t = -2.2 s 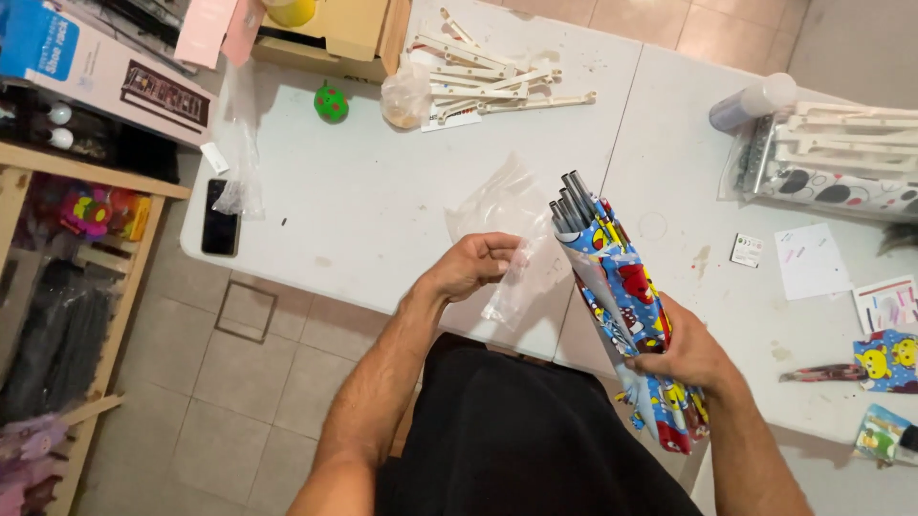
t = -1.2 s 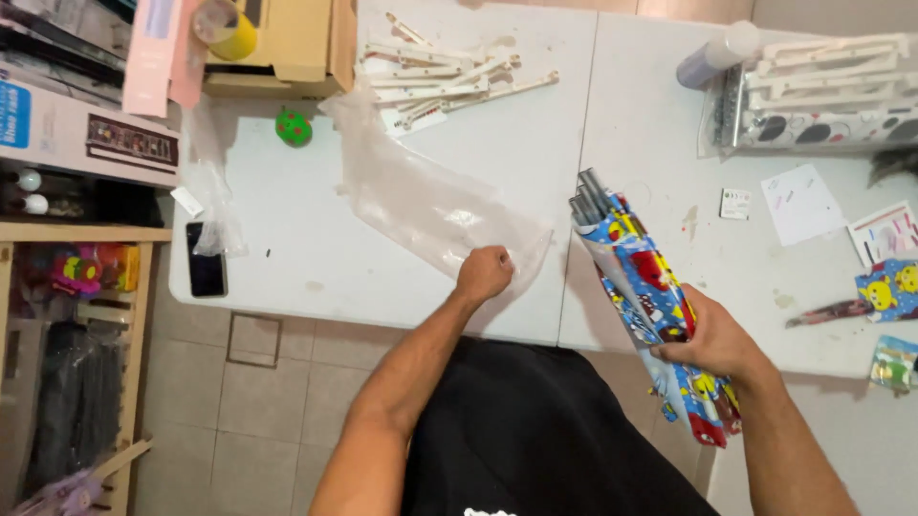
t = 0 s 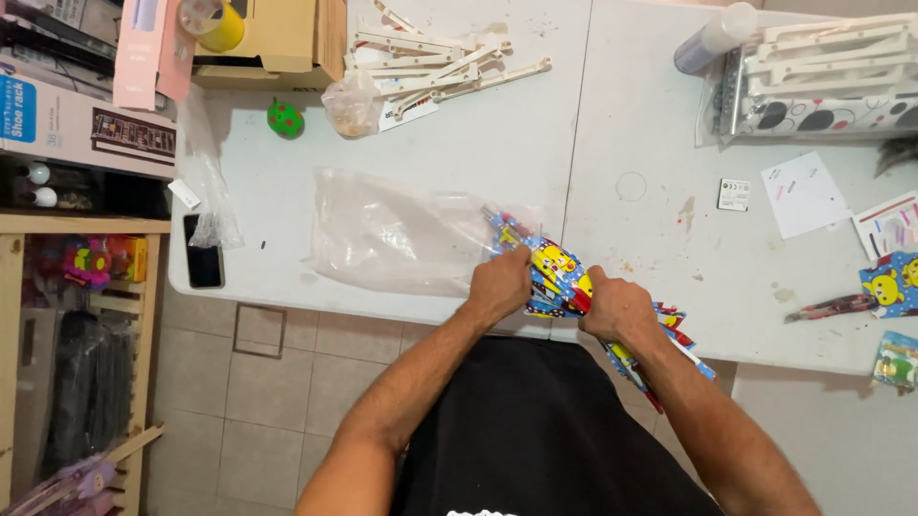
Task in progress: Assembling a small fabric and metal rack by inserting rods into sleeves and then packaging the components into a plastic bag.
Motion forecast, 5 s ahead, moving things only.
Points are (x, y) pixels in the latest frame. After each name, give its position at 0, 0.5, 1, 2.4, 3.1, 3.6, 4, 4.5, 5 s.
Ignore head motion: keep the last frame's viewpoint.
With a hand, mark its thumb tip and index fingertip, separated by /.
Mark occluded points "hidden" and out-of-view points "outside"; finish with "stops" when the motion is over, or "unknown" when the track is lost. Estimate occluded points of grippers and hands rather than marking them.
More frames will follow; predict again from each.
clear plastic bag: (416, 234) (423, 207) (404, 230) (554, 141) (556, 174) (565, 186) (568, 182) (614, 179) (610, 174)
cartoon-print fabric bundle with metal rods: (588, 294) (560, 297) (528, 302) (551, 245) (563, 254) (565, 253) (572, 228) (633, 205) (606, 144)
left hand: (528, 268)/(526, 268) (522, 278)/(522, 279) (542, 280)/(534, 280) (511, 262)/(512, 259) (514, 286)/(512, 288) (536, 272)/(535, 276) (552, 257)/(550, 263) (613, 133)/(617, 146) (492, 122)/(524, 66)
right hand: (584, 323)/(591, 285) (555, 317)/(565, 283) (511, 306)/(523, 292) (506, 230)/(512, 207) (579, 226)/(564, 219) (602, 275)/(565, 264) (574, 266)/(579, 278) (667, 263)/(674, 247) (784, 65)/(737, 74)

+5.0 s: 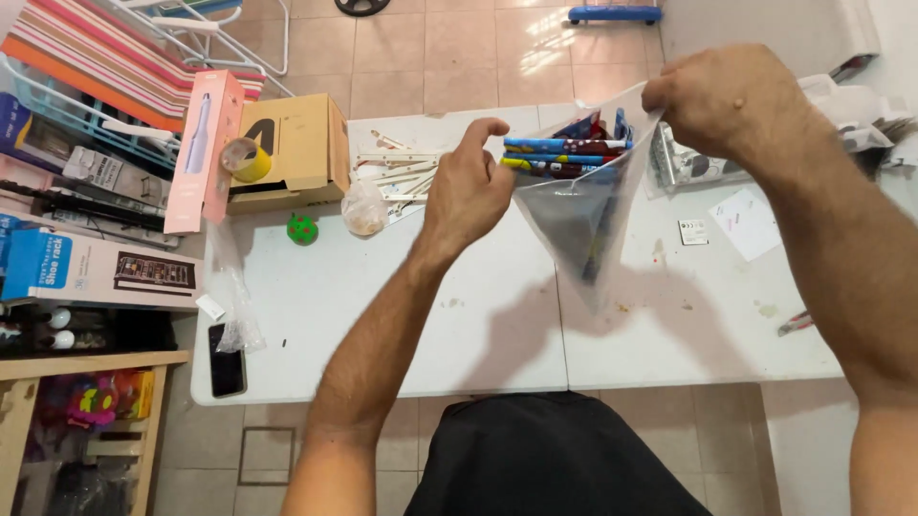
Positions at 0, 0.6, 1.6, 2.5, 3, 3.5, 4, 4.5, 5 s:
clear plastic bag: (585, 208) (528, 283) (510, 277) (510, 277) (510, 277) (510, 277) (510, 277) (510, 277) (522, 285)
cartoon-print fabric bundle with metal rods: (577, 186) (530, 284) (521, 292) stops
larger bunch of white plastic brackets: (399, 172) (399, 172) (399, 172) (437, 132) (511, 177) (531, 209) (557, 261) (556, 303) (483, 408)
smaller bunch of white plastic brackets: (409, 204) (409, 204) (409, 204) (415, 172) (432, 180) (442, 181) (481, 203) (439, 250) (406, 281)
left hand: (492, 171)/(508, 134) (460, 366)/(460, 358) (422, 308)/(421, 292) (413, 202)/(422, 196) (421, 184)/(429, 178) (428, 183)/(435, 172) (477, 202)/(482, 193) (420, 264)/(429, 242) (435, 348)/(441, 325)
right hand: (680, 107)/(653, 119) (484, 389)/(474, 372) (442, 233)/(435, 210) (458, 168)/(467, 152) (496, 227)/(509, 216) (506, 261)/(519, 245) (518, 309)/(539, 291) (518, 345)/(536, 329) (467, 448)/(480, 427)

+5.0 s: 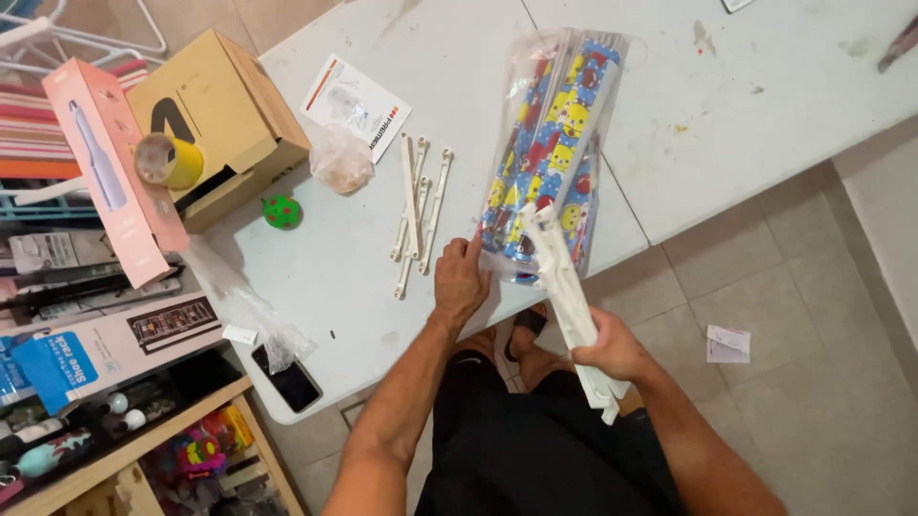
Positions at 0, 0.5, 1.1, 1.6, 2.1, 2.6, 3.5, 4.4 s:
clear plastic bag: (551, 155) (551, 160) (543, 176) (543, 176) (544, 161) (545, 166) (544, 171) (537, 174)
larger bunch of white plastic brackets: (571, 308) (544, 350) (519, 331) (529, 257) (528, 189) (518, 180) (515, 196) (505, 142)
smaller bunch of white plastic brackets: (420, 212) (420, 212) (420, 212) (420, 212) (420, 212) (420, 212) (420, 212) (424, 191)
left hand: (486, 269)/(480, 242) (496, 269)/(490, 272) (488, 292)/(486, 291) (493, 297)/(488, 303) (506, 284)/(500, 277) (499, 276)/(485, 254) (497, 281)/(497, 254) (438, 233)/(397, 208)
right hand: (571, 355)/(573, 328) (537, 386)/(544, 363) (509, 359)/(518, 337) (505, 283)/(523, 258) (520, 183)/(546, 186) (513, 258)/(534, 221) (510, 277)/(525, 257) (503, 306)/(509, 275)

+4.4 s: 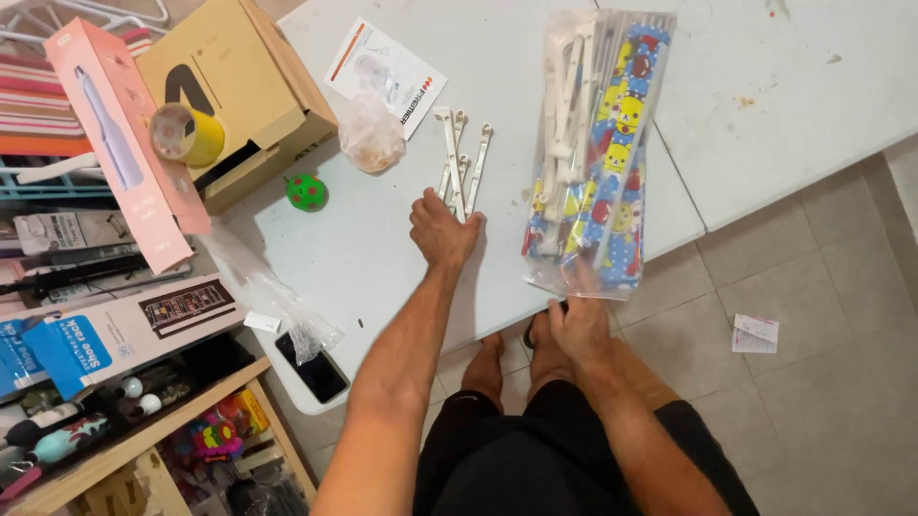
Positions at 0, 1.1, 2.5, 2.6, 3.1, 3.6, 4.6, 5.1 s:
smaller bunch of white plastic brackets: (459, 175) (495, 247) (569, 331) (572, 327) (590, 258) (597, 176) (596, 133) (592, 124)
left hand: (477, 220)/(432, 194) (530, 314)/(500, 264) (552, 285)/(540, 282) (550, 285)/(539, 284) (561, 297)/(551, 295) (566, 286)/(556, 286) (556, 285)/(548, 281) (539, 259)/(540, 248)
right hand: (551, 299)/(561, 267) (493, 307)/(517, 263) (552, 343)/(550, 325) (557, 338)/(552, 316) (564, 248)/(573, 237) (573, 178)/(609, 155) (558, 261)/(568, 238) (644, 275)/(647, 264)

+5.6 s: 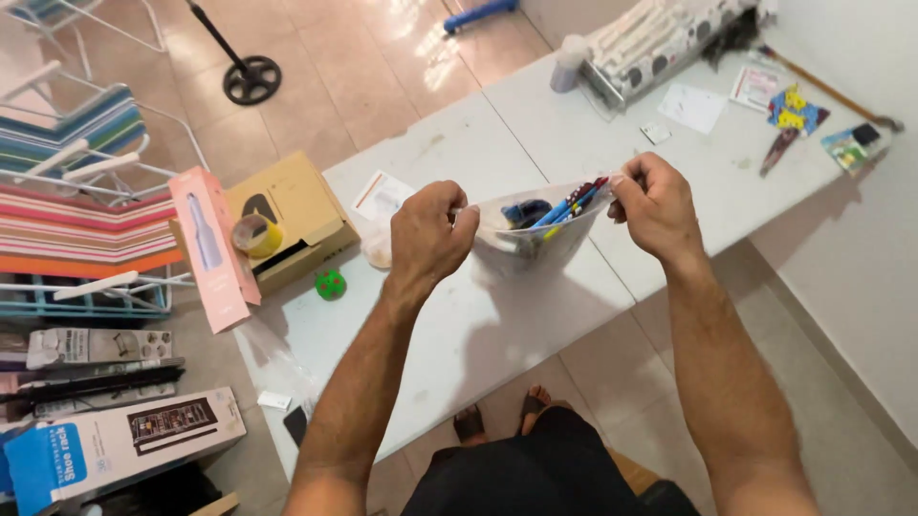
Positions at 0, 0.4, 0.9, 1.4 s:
clear plastic bag: (538, 229) (494, 329) (500, 282) (504, 278)
cartoon-print fabric bundle with metal rods: (545, 218) (496, 319) (493, 289) (494, 282)
left hand: (471, 214)/(460, 216) (412, 313)/(404, 324) (422, 291)/(421, 309) (412, 293)/(410, 299)
right hand: (615, 180)/(614, 190) (566, 285)/(561, 282) (566, 270)/(550, 265) (574, 228)/(582, 216)

